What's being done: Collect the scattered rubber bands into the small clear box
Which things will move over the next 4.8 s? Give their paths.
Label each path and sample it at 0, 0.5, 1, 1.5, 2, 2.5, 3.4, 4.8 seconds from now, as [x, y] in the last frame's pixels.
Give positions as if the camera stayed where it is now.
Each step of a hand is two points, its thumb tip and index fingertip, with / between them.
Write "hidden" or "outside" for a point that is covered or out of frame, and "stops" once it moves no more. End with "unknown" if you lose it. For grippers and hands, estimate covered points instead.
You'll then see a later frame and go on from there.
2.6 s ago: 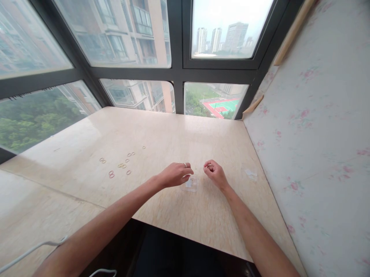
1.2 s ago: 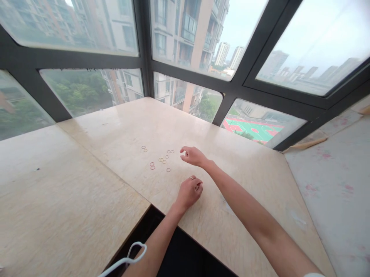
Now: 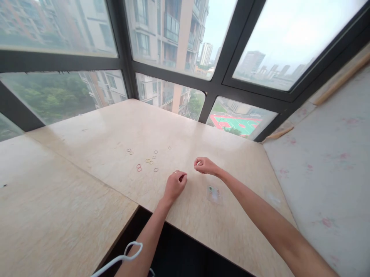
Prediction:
brownish rubber band: [195, 167] [224, 189] hidden hidden hidden hidden hidden hidden
left hand: [185, 176]/[188, 177] [185, 175]/[187, 176] [186, 176]/[188, 178] [186, 177]/[188, 178] [177, 170]/[178, 170] [150, 157]/[152, 156] [153, 159]/[154, 161] [220, 186]/[220, 184]
right hand: [196, 169]/[196, 168] [226, 191]/[226, 191] [224, 190]/[222, 190] [231, 187]/[230, 188] [235, 188]/[234, 188] [237, 188]/[236, 187] stops

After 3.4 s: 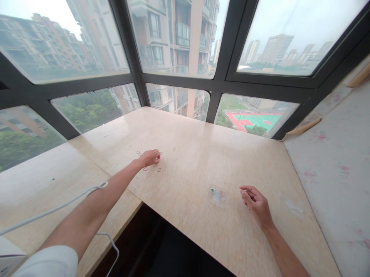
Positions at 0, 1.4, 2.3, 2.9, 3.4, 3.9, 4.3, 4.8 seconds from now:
dark green rubber band: [159, 169] [159, 169] [159, 169] [159, 169] [159, 174] [165, 178] [177, 170] [207, 182]
left hand: [157, 159]/[159, 161] [220, 187]/[221, 186] [195, 189]/[197, 189] [193, 187]/[195, 182] unknown
right hand: [241, 190]/[241, 190] [242, 190]/[240, 189] [235, 186]/[235, 184] [156, 174]/[155, 170] [160, 175]/[161, 175] [166, 179]/[166, 178] [177, 171]/[179, 172] [208, 183]/[209, 185]

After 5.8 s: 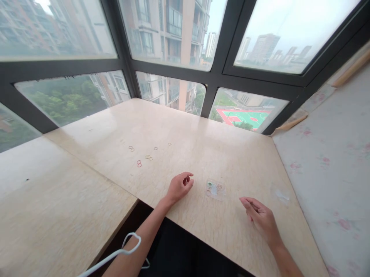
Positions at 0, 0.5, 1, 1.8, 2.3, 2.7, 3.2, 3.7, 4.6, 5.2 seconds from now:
dark brown rubber band: [156, 148] [155, 148] [154, 148] [168, 144] [199, 158] [208, 170] [214, 181] [212, 188] hidden hidden
left hand: [192, 180]/[193, 177] [159, 149]/[161, 149] [153, 149]/[155, 151] [170, 144]/[169, 147] [203, 158]/[198, 157] [208, 168]/[205, 170] [213, 180]/[214, 182] [210, 188]/[214, 189] [188, 188]/[191, 190] [184, 187]/[185, 185]
right hand: [242, 200]/[240, 202] [243, 205]/[239, 207] [241, 204]/[238, 207] [241, 204]/[238, 206] [242, 203]/[238, 205] [243, 204]/[239, 206] [243, 203]/[239, 205] [243, 203]/[239, 206] [236, 199]/[232, 201] [142, 174]/[138, 169]

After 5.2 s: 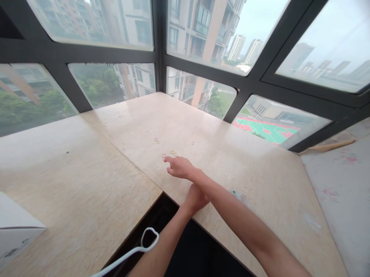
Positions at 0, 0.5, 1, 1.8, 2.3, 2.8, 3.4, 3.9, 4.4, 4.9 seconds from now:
red rubber band: [167, 162] [166, 165] [183, 171] [242, 196] [237, 199] hidden hidden hidden hidden hidden
red rubber band: [164, 155] [164, 155] [164, 155] [164, 155] [164, 155] [164, 155] [164, 155] [163, 155] [195, 156] [235, 184]
left hand: [209, 189]/[211, 187] [209, 191]/[210, 194] [209, 187]/[212, 190] [210, 186]/[213, 187] [210, 186]/[213, 188] [209, 181]/[209, 180] [160, 157]/[161, 154] [163, 157]/[163, 158] [196, 154]/[191, 157] [234, 182]/[231, 184]
right hand: [170, 168]/[165, 161] [171, 169]/[170, 170] [188, 174]/[184, 173] [245, 198]/[244, 198] [254, 201]/[250, 200] [269, 204]/[265, 202] [267, 206]/[263, 205] stops

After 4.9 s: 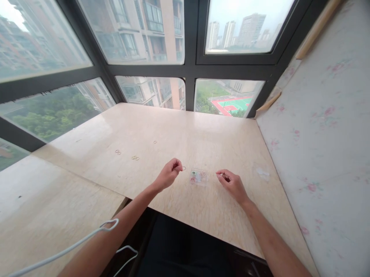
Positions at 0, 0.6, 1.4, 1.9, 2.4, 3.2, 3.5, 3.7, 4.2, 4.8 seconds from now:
red rubber band: [183, 168] [193, 179] hidden hidden hidden hidden hidden hidden hidden hidden
black rubber band: [116, 151] [116, 151] [116, 151] [116, 151] [116, 157] [113, 162] [148, 156] [181, 161] [195, 176] hidden
left hand: [182, 166]/[180, 169] [188, 172]/[190, 173] [158, 174]/[163, 174] [157, 175]/[161, 177] [157, 177]/[161, 177] [156, 174]/[160, 174] stops
right hand: [218, 175]/[217, 176] [218, 176]/[217, 177] [194, 157]/[196, 153] [120, 156]/[121, 153] [114, 157]/[116, 156] [110, 161]/[119, 161] [147, 155]/[154, 156] [181, 160]/[187, 161] [195, 175]/[198, 178] [215, 173]/[216, 176]

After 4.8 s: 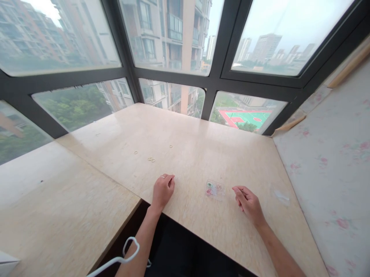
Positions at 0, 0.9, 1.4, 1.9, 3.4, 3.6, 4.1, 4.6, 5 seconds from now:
olive yellow rubber band: [136, 152] [134, 153] [133, 154] [135, 154] [220, 190] hidden hidden hidden hidden
left hand: [172, 179]/[175, 177] [132, 158]/[134, 155] [133, 154]/[135, 155] [135, 155]/[136, 156] [220, 192]/[223, 190] [218, 188]/[220, 187] [188, 180]/[191, 180] [187, 182]/[190, 182] [185, 181]/[189, 181]
right hand: [235, 188]/[233, 191] [235, 192]/[232, 191] [234, 191]/[232, 190] [235, 191]/[233, 190] [237, 189]/[233, 189] [237, 189]/[233, 189] [236, 188]/[234, 188] [194, 155]/[193, 154] [170, 150]/[170, 147]

